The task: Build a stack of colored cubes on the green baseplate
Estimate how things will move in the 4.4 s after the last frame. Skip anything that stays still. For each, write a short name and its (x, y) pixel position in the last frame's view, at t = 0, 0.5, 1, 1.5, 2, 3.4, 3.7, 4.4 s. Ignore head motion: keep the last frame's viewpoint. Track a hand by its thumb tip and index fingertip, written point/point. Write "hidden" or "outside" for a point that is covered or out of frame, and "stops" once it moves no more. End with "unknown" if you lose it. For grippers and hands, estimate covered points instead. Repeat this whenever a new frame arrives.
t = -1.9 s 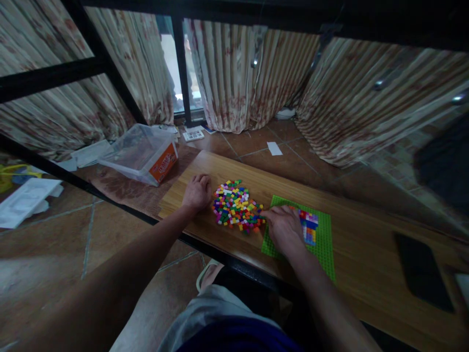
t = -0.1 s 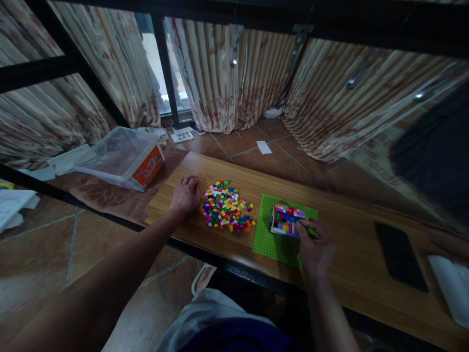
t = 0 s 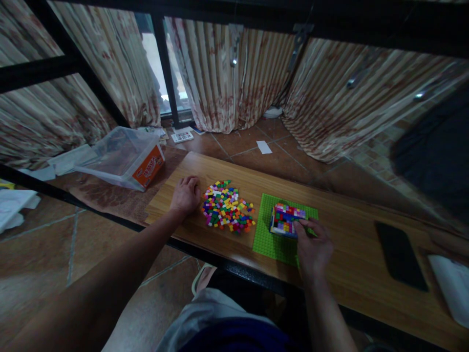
small purple cube: (295, 223) (299, 224) (299, 218) (297, 217) (305, 217) (280, 220) (304, 225) (302, 221)
right hand: (297, 223)/(299, 223) (301, 223)/(300, 224) (301, 217)/(305, 219) (298, 216)/(303, 218) (304, 221)/(303, 216) (282, 222)/(278, 219) (305, 227)/(302, 226) (303, 222)/(301, 220)

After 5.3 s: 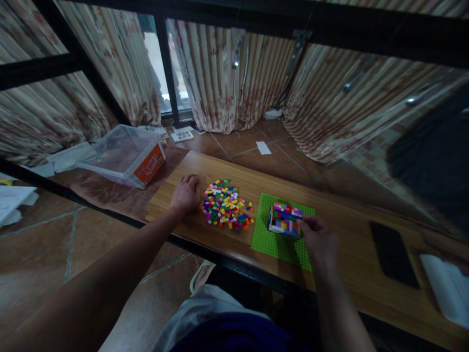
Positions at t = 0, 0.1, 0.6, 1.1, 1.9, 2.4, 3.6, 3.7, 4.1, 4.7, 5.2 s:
small magenta cube: hidden hidden (238, 230) (236, 228) (241, 232) (280, 227) (299, 219) (299, 220) (300, 218) (299, 218) (301, 222)
right hand: (297, 218)/(299, 218) (298, 218)/(300, 218) (245, 234)/(241, 232) (240, 231)/(240, 231) (244, 235)/(242, 234) (284, 232)/(280, 226) (301, 222)/(298, 222) (302, 221)/(297, 222) (301, 219)/(296, 221) (303, 227)/(295, 223) (305, 229)/(301, 225)

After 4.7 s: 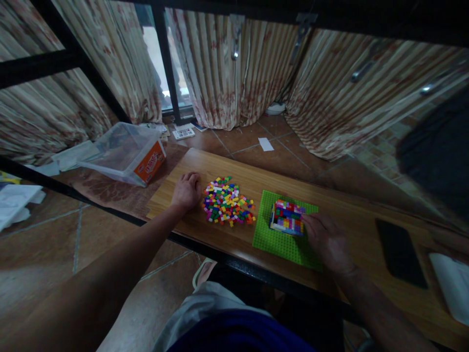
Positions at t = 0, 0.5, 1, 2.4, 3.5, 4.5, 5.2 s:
small magenta cube: (302, 216) (304, 220) (302, 215) (302, 214) (286, 217) (284, 215) (292, 213)
right hand: (306, 225)/(298, 221) (308, 227)/(304, 223) (305, 219)/(299, 218) (302, 215)/(301, 218) (287, 218)/(283, 218) (287, 221)/(282, 215) (292, 218)/(290, 211)

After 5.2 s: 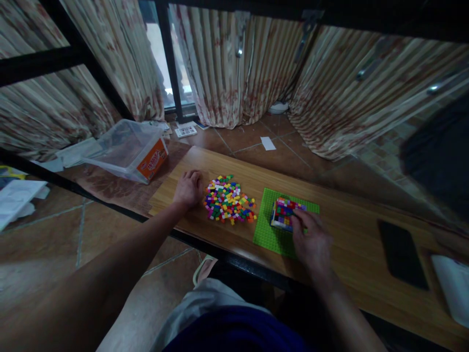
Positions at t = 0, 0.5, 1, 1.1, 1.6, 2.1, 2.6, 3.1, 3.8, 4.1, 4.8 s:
small orange-red cube: hidden hidden hidden hidden hidden (249, 221) (248, 221) (290, 225) (292, 217) stops
right hand: (293, 217)/(290, 211) (288, 222)/(284, 214) (286, 223)/(283, 215) (285, 223)/(283, 215) (297, 229)/(296, 219) (252, 226)/(249, 221) (249, 223)/(246, 217) (292, 227)/(293, 222) (295, 219)/(292, 217) (294, 219)/(290, 218) (293, 222)/(288, 214)

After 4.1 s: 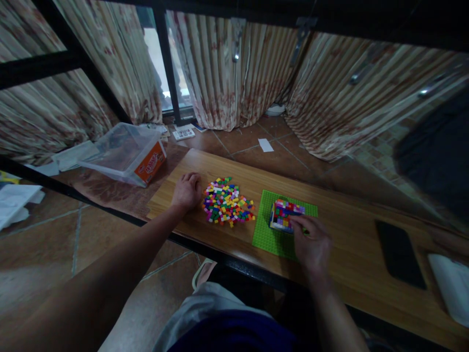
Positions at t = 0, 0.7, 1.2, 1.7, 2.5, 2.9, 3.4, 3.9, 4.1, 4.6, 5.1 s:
small red cube: hidden hidden hidden hidden (252, 219) (249, 219) (298, 223) (294, 218) stops
right hand: (293, 220)/(289, 219) (293, 223)/(288, 216) (292, 226)/(287, 216) (272, 231)/(265, 224) (257, 222)/(249, 220) (253, 222)/(249, 224) (299, 226)/(297, 225) (298, 220)/(294, 218) (297, 220)/(295, 218) (298, 220)/(295, 219) (304, 226)/(297, 219)

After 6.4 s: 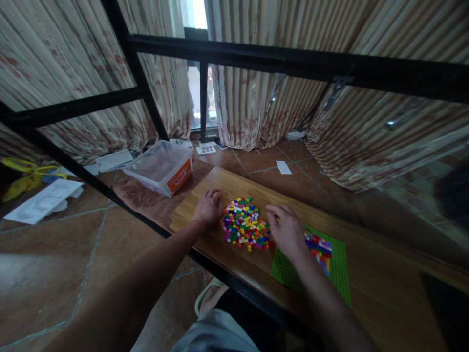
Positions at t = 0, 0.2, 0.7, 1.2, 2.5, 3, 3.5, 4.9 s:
small green cube: hidden hidden (246, 205) (253, 218) (266, 270) (266, 263) (258, 250) (325, 255)
right hand: (271, 213)/(264, 208) (255, 202)/(249, 197) (250, 207)/(245, 208) (257, 219)/(252, 219) (270, 269)/(264, 269) (267, 264)/(263, 262) (259, 255)/(253, 248) (329, 258)/(326, 256)

